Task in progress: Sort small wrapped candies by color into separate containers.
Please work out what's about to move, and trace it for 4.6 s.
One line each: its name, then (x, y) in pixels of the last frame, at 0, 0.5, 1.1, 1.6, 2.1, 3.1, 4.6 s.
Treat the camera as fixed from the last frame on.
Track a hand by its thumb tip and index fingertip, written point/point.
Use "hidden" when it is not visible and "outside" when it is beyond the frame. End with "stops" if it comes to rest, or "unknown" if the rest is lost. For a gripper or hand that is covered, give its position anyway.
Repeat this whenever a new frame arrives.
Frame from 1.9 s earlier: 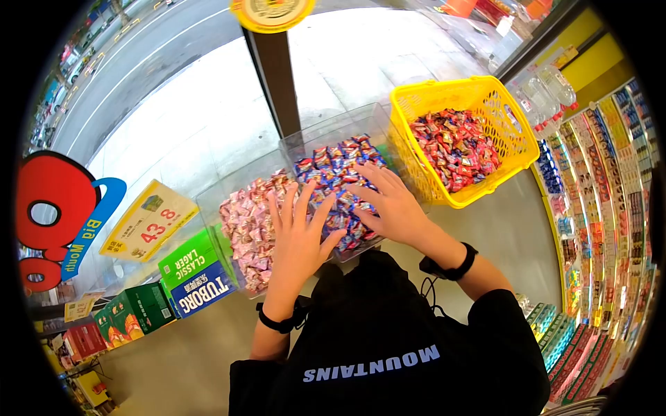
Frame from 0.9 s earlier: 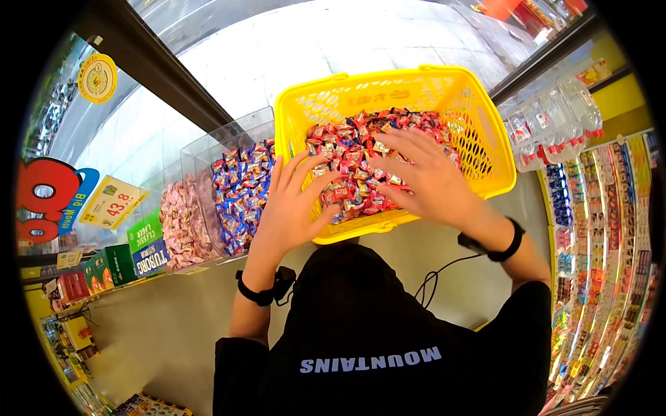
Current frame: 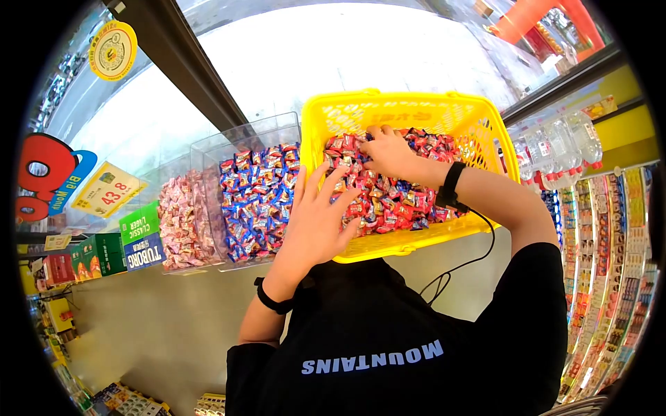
small blue-wrapped candy: hidden (374, 164) (370, 217) (341, 182) (253, 147) hidden hidden
left hand: (355, 220)/(358, 190) (359, 210)/(354, 178) (361, 227)/(360, 213) (332, 186)/(327, 176) (255, 150)/(251, 137) (373, 212)/(376, 167) (367, 207)/(370, 179)
right hand: (370, 167)/(366, 156) (374, 174)/(372, 168) (383, 223)/(380, 211) (373, 215)/(369, 194) (374, 211)/(372, 187) (388, 199)/(391, 177) (404, 191)/(399, 182)

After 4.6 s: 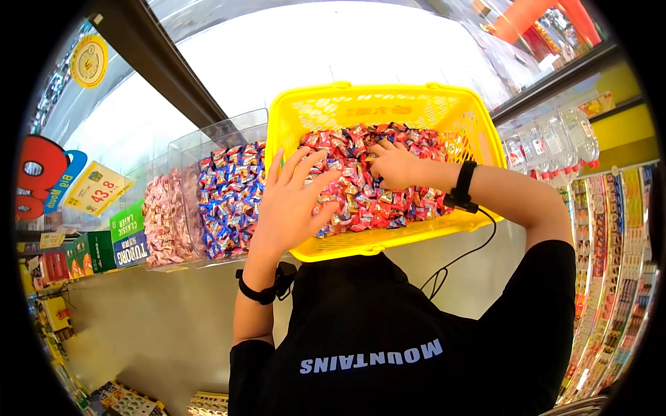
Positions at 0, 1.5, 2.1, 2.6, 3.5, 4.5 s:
small blue-wrapped candy: hidden (393, 209) (388, 236) (347, 239) (248, 155) hidden
left hand: (333, 204)/(335, 174) (365, 226)/(372, 219) (378, 248)/(384, 235) (339, 252)/(340, 230) (246, 158)/(247, 148) (325, 192)/(329, 175)
right hand: (383, 188)/(378, 178) (407, 221)/(409, 211) (399, 239)/(397, 233) (357, 247)/(357, 241) (349, 205)/(335, 184) (384, 185)/(375, 170)

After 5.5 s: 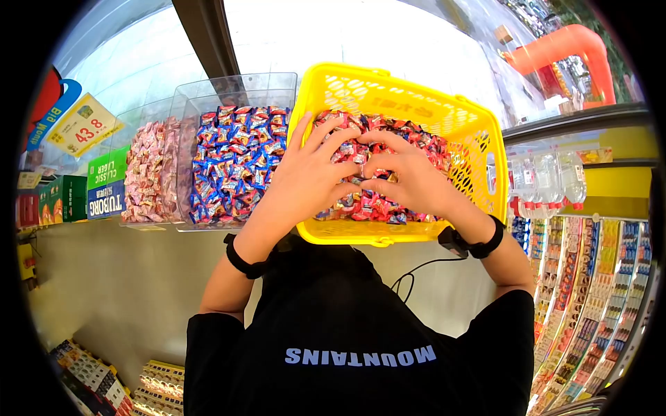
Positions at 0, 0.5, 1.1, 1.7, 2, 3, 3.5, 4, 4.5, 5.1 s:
small blue-wrapped candy: (359, 180) (364, 178) (354, 188) (221, 144) hidden hidden hidden hidden hidden hidden
left hand: (353, 190)/(353, 172) (357, 184)/(360, 168) (343, 197)/(335, 183) (220, 145)/(216, 138) (297, 156)/(300, 135) (335, 176)/(347, 159) (333, 175)/(340, 163) (336, 193)/(350, 180) (347, 194)/(352, 183) (337, 185)/(343, 179)
right hand: (368, 187)/(368, 176) (362, 192)/(367, 176) (357, 202)/(358, 188) (358, 199)/(351, 183) (361, 197)/(355, 180) (358, 202)/(349, 198) (363, 195)/(361, 185) (373, 199)/(369, 190) (374, 192)/(377, 181) (366, 206)/(367, 189)

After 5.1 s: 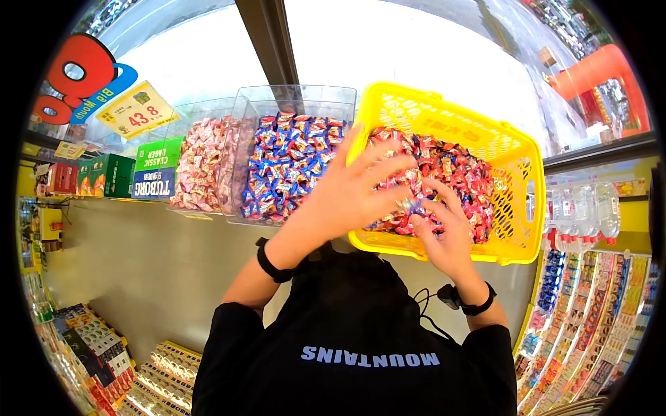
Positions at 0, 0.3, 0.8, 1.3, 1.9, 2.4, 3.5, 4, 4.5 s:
small blue-wrapped candy: (414, 207) (289, 129) hidden hidden hidden hidden hidden hidden hidden
small blue-wrapped candy: hidden hidden hidden hidden hidden (462, 190) (365, 219) (341, 199) (269, 153)
left hand: (389, 198)/(395, 192) (289, 134)/(289, 122) (290, 120)/(294, 95) (444, 156)/(468, 138) (458, 184)/(461, 173) (455, 187)/(459, 179) (354, 225)/(350, 212) (337, 207)/(334, 186) (268, 156)/(270, 146)
right hand: (412, 220)/(415, 204) (408, 223)/(410, 203) (415, 228)/(418, 210) (480, 227)/(490, 215) (504, 225)/(511, 217) (500, 225)/(507, 216) (368, 230)/(371, 209) (343, 199)/(352, 189) (354, 194)/(361, 183)

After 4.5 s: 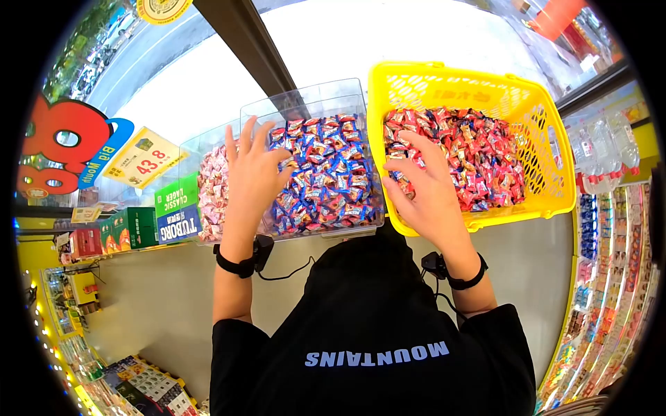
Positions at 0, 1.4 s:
left hand: (289, 166)/(287, 156) (444, 191)/(448, 160)
right hand: (387, 181)/(391, 168) (521, 178)/(519, 159)

